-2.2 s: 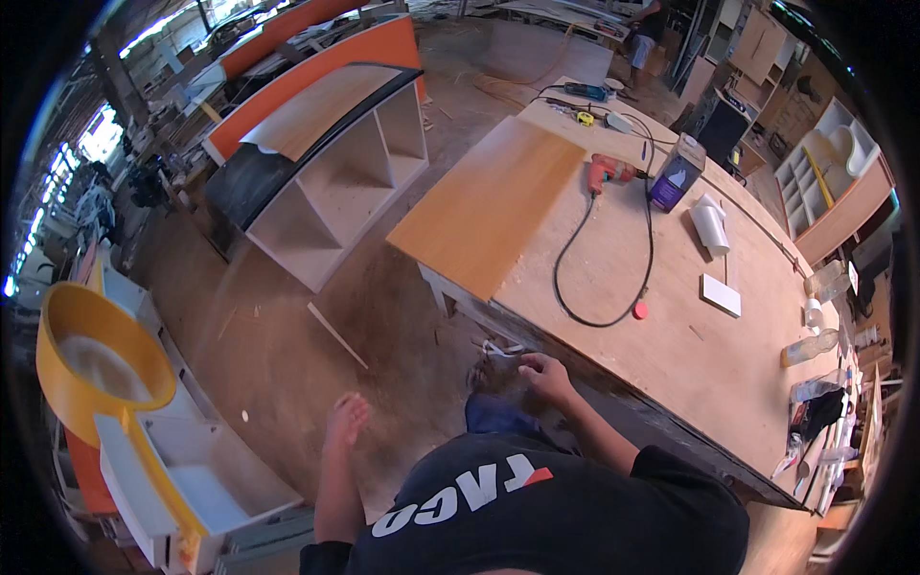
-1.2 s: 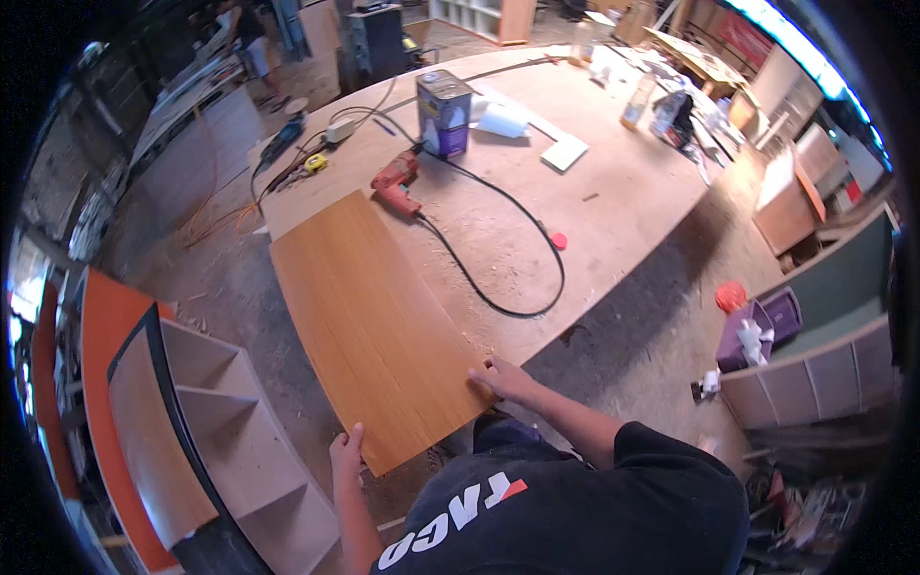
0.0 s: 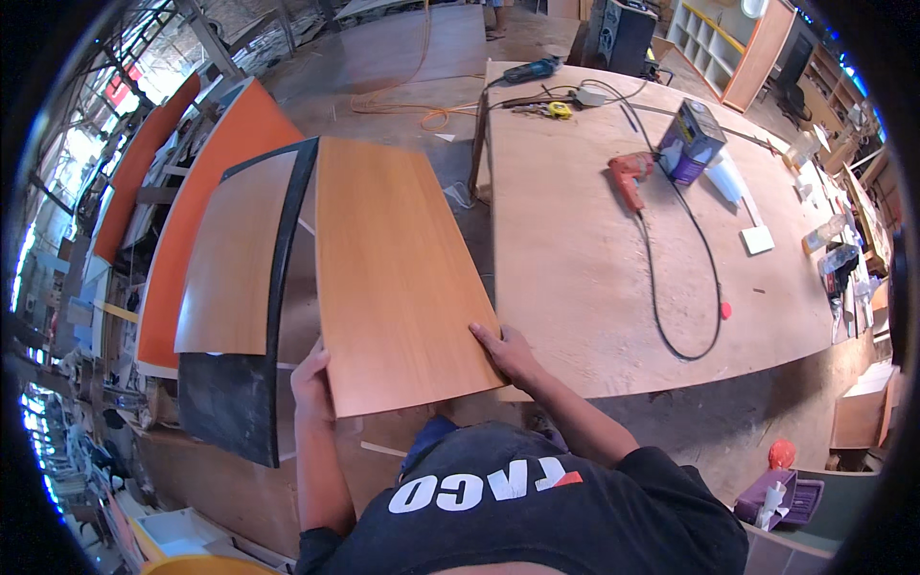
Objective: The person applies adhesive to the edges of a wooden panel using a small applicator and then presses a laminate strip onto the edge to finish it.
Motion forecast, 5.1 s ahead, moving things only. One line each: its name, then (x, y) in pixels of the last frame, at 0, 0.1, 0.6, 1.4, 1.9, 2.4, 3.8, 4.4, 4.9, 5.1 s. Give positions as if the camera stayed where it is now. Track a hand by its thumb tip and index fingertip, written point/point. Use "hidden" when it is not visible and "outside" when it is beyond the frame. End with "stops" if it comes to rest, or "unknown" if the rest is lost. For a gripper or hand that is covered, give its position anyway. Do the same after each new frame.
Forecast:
wooden panel with one wood-grain face and one white face: (394, 273) (376, 254) (376, 201) (407, 129) (437, 120) (439, 107) (495, 22) (531, 50) (554, 183) (527, 237)
left hand: (325, 351)/(343, 327) (293, 323)/(319, 306) (384, 264)/(380, 247) (391, 133)/(392, 136) (432, 124)/(433, 128) (431, 110)/(433, 113) (453, 34)/(462, 43) (487, 31)/(505, 59) (501, 112)/(514, 124) (478, 173)/(488, 179)
right hand: (474, 327)/(489, 342) (450, 313)/(460, 329) (426, 263)/(434, 286) (474, 178)/(472, 190) (462, 210)/(463, 221) (463, 119)/(474, 130) outside (541, 88)/(558, 99) (575, 323)/(581, 325) (560, 369)/(563, 370)

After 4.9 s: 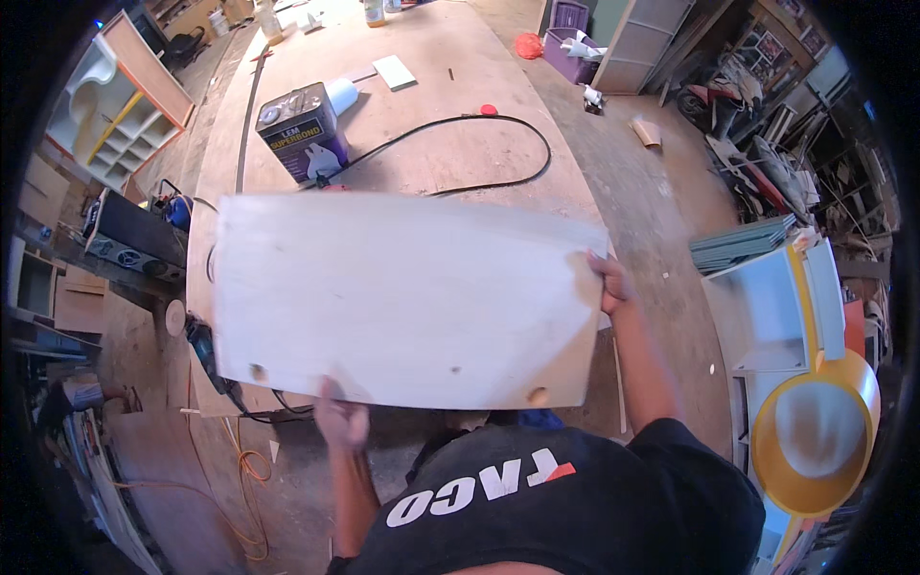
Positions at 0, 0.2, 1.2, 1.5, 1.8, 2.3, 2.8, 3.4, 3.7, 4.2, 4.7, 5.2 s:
wooden panel with one wood-grain face and one white face: (410, 299) (467, 322) (492, 306) (496, 298) (517, 290) stops
left hand: (321, 378)/(328, 361) (408, 393)/(404, 381) (423, 375)/(432, 379) (423, 360)/(438, 373) (471, 349)/(466, 365) (523, 264)/(505, 248) unknown
right hand: (588, 253)/(575, 248) (606, 261)/(595, 260) (573, 219)/(556, 217) (586, 207)/(579, 198) (620, 262)/(616, 260) (611, 281)/(609, 279) (611, 284)/(608, 279) (617, 288)/(614, 281) (612, 285)/(612, 283) (611, 281)/(610, 279) (606, 281)/(609, 280) (616, 286)/(611, 278)

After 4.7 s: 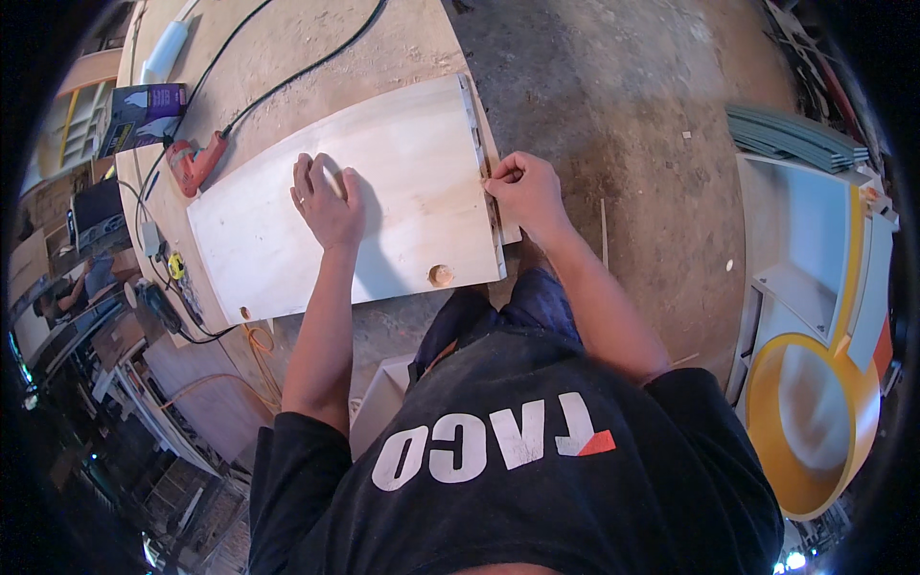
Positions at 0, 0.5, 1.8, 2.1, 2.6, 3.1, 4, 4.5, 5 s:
right hand: (489, 182)/(497, 179) (497, 196)/(489, 182) (497, 132)/(487, 116) (422, 57)/(396, 47) (463, 76)/(447, 76) (486, 139)/(483, 132) stops

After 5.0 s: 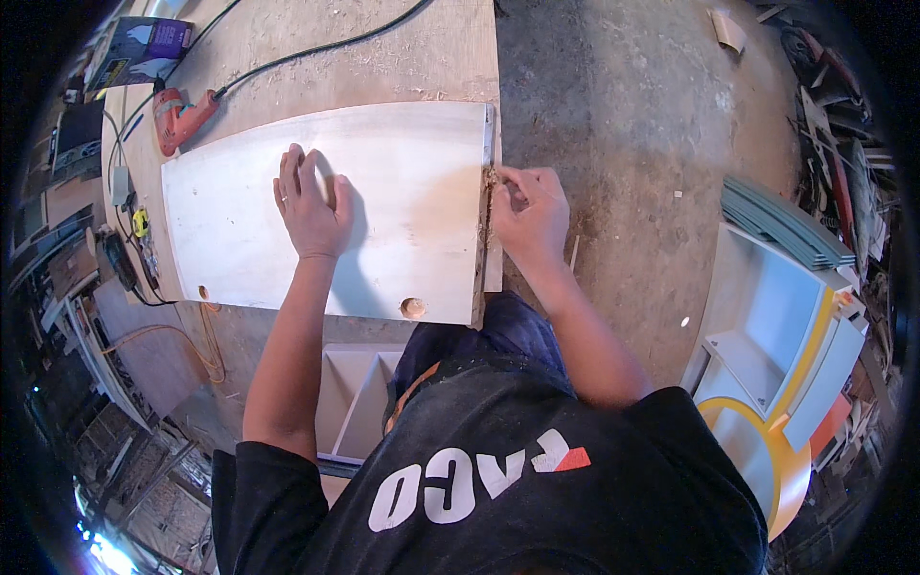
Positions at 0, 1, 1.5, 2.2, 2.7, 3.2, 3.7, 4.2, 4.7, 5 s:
right hand: (499, 187)/(501, 173) (493, 177)/(497, 172) (504, 156)/(495, 128) (502, 196)/(495, 177) (509, 270)/(504, 263) (418, 190)/(423, 179) (176, 309)/(177, 305) (122, 375)/(120, 378) (174, 328)/(175, 323) (173, 324)/(175, 319)

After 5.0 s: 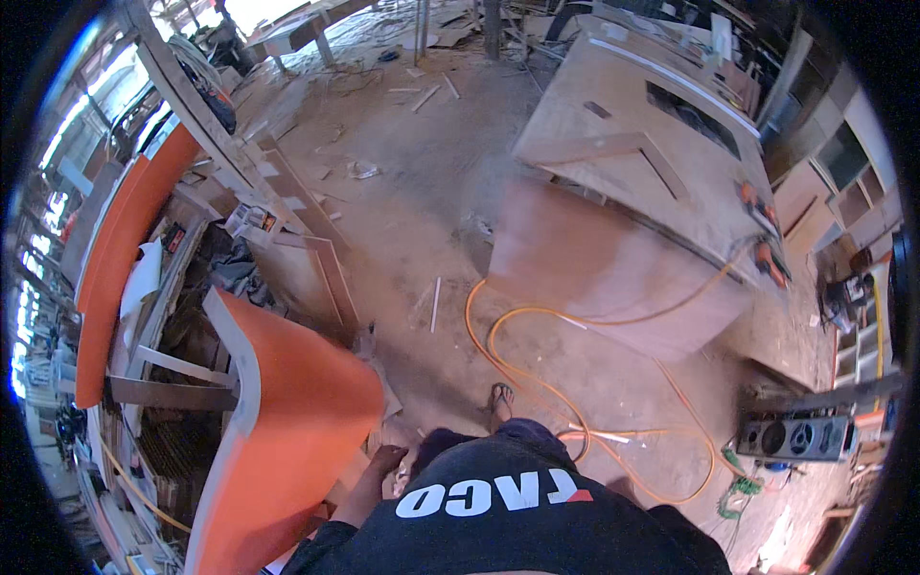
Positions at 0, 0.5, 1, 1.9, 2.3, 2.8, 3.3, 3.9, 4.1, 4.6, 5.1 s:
left hand: (414, 446)/(409, 443) (362, 302)/(367, 316) (384, 182)/(380, 189) (384, 152)/(382, 152) (383, 152)/(381, 152) (386, 156)/(383, 156) (415, 138)/(419, 136) (450, 162)/(454, 169) (454, 136)/(454, 190) (563, 145)/(312, 248) outside
right hand: (609, 468)/(609, 470) (475, 229)/(477, 230) (442, 165)/(442, 170) (499, 159)/(502, 153) (485, 178)/(486, 173) (486, 174)/(487, 175) (471, 194)/(470, 194) (397, 292)/(399, 299) (405, 319)/(407, 324) (407, 445)/(408, 447) (388, 514)/(387, 514)

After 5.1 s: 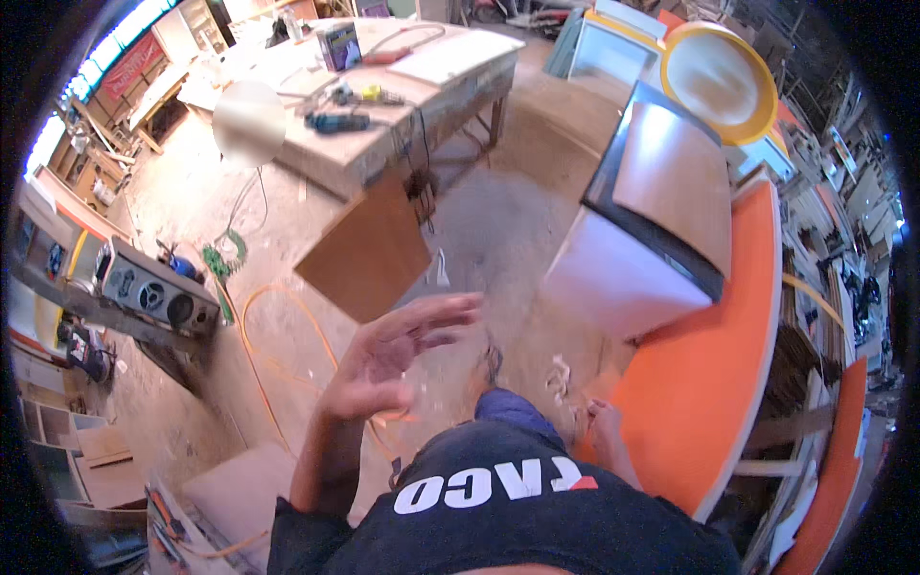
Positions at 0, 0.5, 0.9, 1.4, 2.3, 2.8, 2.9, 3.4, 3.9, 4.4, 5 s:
left hand: (408, 398)/(453, 308) (376, 235)/(373, 236) (446, 66)/(443, 62) (470, 49)/(463, 44) stops
right hand: (592, 398)/(592, 394) (555, 158)/(554, 159) (581, 136)/(581, 138) (569, 73)/(569, 76) (506, 46)/(505, 46) (501, 43)/(500, 45) (498, 42)/(497, 44) (492, 39)/(491, 40) (486, 40)/(484, 41) (483, 38)/(482, 39) (471, 35)/(470, 36)

